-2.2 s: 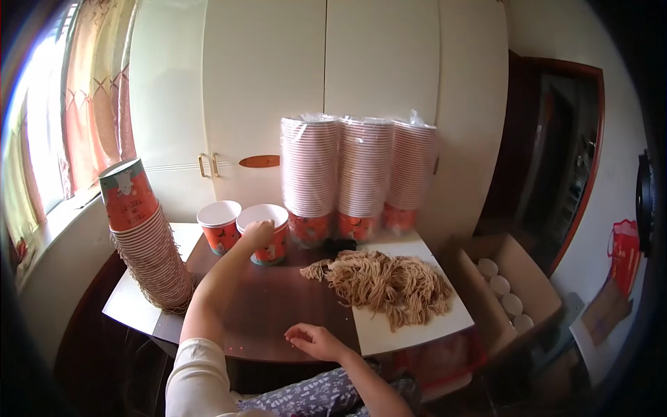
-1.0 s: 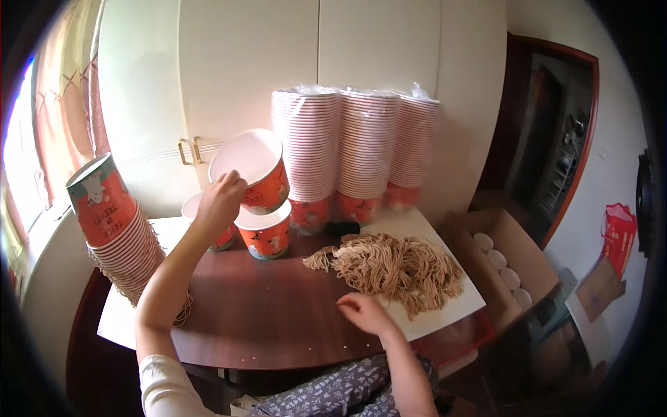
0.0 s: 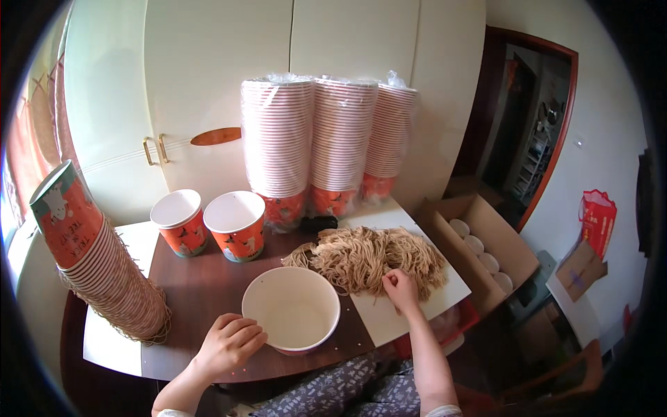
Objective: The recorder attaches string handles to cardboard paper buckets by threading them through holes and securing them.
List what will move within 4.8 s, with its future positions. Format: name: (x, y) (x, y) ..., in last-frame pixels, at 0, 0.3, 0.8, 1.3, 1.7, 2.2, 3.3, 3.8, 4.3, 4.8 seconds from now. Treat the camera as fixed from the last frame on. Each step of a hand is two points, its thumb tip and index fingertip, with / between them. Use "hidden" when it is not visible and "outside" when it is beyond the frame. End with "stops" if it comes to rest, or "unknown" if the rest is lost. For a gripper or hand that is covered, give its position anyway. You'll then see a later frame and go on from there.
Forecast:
orange paper bucket: (292, 310) (295, 311) (295, 311) (295, 311) (297, 310) (327, 313) (341, 317) (341, 317) (342, 315) (316, 298)
piece of tan twine: hidden hidden (405, 264) (420, 257) (391, 336) (331, 306) (313, 311) (314, 311) (309, 319) (308, 328)
left hand: (254, 346)/(262, 334) (253, 350)/(265, 335) (247, 328)/(248, 314) (250, 319)/(249, 308) (255, 285)/(250, 280) (292, 302)/(285, 295) (297, 324)/(289, 321) (300, 327)/(291, 323) (305, 327)/(295, 323) (315, 332)/(305, 328)
right hand: (384, 277)/(387, 278) (379, 275)/(382, 276) (404, 269)/(407, 270) (455, 272)/(452, 272) (394, 307)/(393, 307) (322, 307)/(324, 303) (310, 313)/(307, 307) (307, 311)/(304, 306) (306, 312)/(302, 309) (308, 320)/(304, 318)

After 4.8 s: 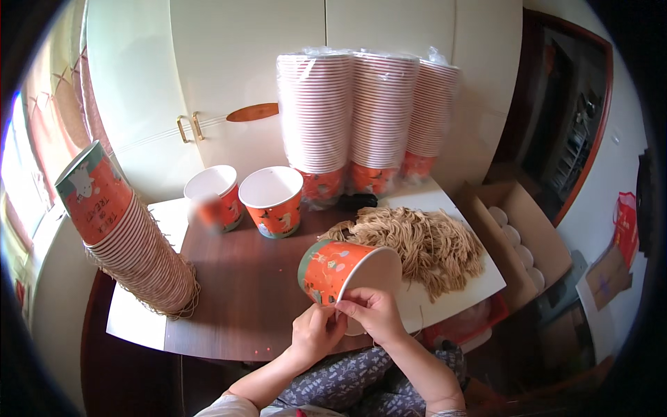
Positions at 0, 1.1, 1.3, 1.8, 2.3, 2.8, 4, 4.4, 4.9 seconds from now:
orange paper bucket: (349, 279) (329, 270) (327, 269) (324, 269) (323, 265) (332, 264) (351, 274) stops
piece of tan twine: (338, 311) (339, 298) (339, 297) (335, 298) (365, 328) (346, 314) (339, 303) (338, 301) (349, 302)
left hand: (344, 315)/(335, 310) (326, 294)/(324, 285) (322, 291)/(317, 283) (310, 312)/(309, 308) (315, 303)/(330, 299) (333, 309)/(333, 304) (333, 308)/(335, 300) (341, 302)/(339, 298) (338, 303)/(338, 300)
right hand: (339, 301)/(335, 300) (338, 297)/(339, 294) (339, 294)/(342, 292) (339, 295)/(343, 290) (343, 292)/(346, 290) (358, 289)/(360, 282) (341, 297)/(348, 295) (337, 297)/(349, 294) (358, 299)/(361, 287)

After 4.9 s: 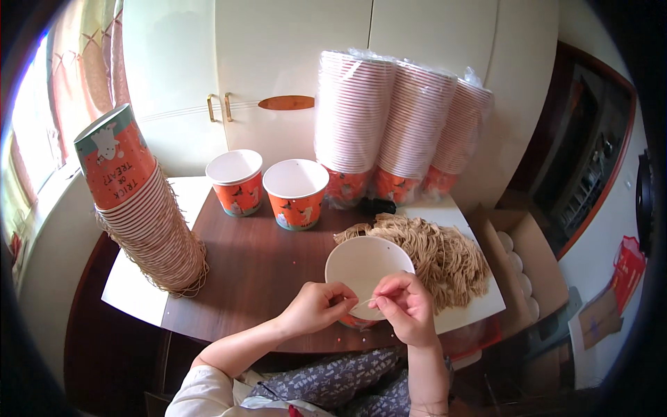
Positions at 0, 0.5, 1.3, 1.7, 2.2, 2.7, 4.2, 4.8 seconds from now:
piece of tan twine: (365, 302) (356, 313) (356, 308) (350, 310) (349, 320) (346, 318) (349, 310) (352, 308)
left hand: (352, 302)/(352, 300) (356, 315)/(355, 313) (347, 300)/(349, 309) (350, 303)/(351, 305) (349, 305)/(349, 305) (341, 297)/(341, 291) (339, 303)/(343, 296) (344, 305)/(348, 298)
right hand: (377, 300)/(382, 289) (368, 281)/(369, 275) (362, 309)/(369, 306) (338, 337)/(343, 335) (351, 315)/(358, 308) (352, 311)/(353, 307) (354, 304)/(356, 300) (353, 302)/(356, 299)

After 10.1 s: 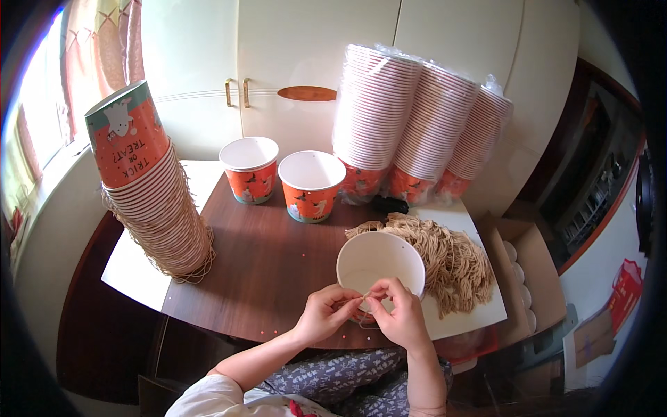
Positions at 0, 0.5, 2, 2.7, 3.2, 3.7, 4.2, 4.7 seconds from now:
piece of tan twine: (365, 305) (360, 310) (359, 308) (350, 312) (351, 314) (352, 314) (354, 314) (351, 306)
left hand: (355, 302)/(359, 298) (355, 301)/(358, 297) (350, 300)/(360, 297) (340, 306)/(342, 307) (341, 309)/(343, 309) (339, 309)/(342, 308) (340, 316)/(342, 313) (333, 304)/(334, 299)
right hand: (369, 299)/(376, 289) (364, 303)/(363, 296) (356, 305)/(361, 303) (355, 312)/(358, 303) (357, 310)/(360, 309) (362, 308)/(365, 310) (363, 305)/(369, 309) (364, 306)/(367, 298)

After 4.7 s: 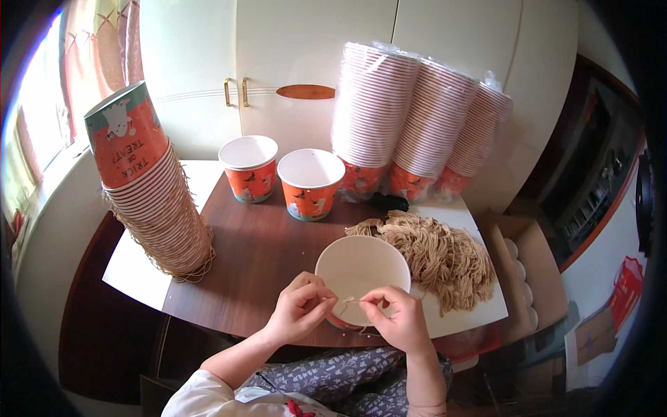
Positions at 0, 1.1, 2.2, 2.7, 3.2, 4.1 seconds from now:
orange paper bucket: (363, 279) (361, 281) (374, 289) (373, 287) (372, 284) (368, 284)
piece of tan twine: (350, 303) (370, 300) (387, 298) (394, 297) (397, 292) (408, 282)
left hand: (332, 301)/(333, 297) (340, 311)/(339, 308) (338, 321)/(340, 315) (337, 321)/(342, 310) (336, 316)/(343, 312) (317, 285)/(318, 281)
right hand: (363, 304)/(367, 295) (393, 294)/(404, 287) (424, 285)/(431, 277) (432, 290)/(438, 282) (432, 284)/(437, 277) (474, 276)/(475, 267)

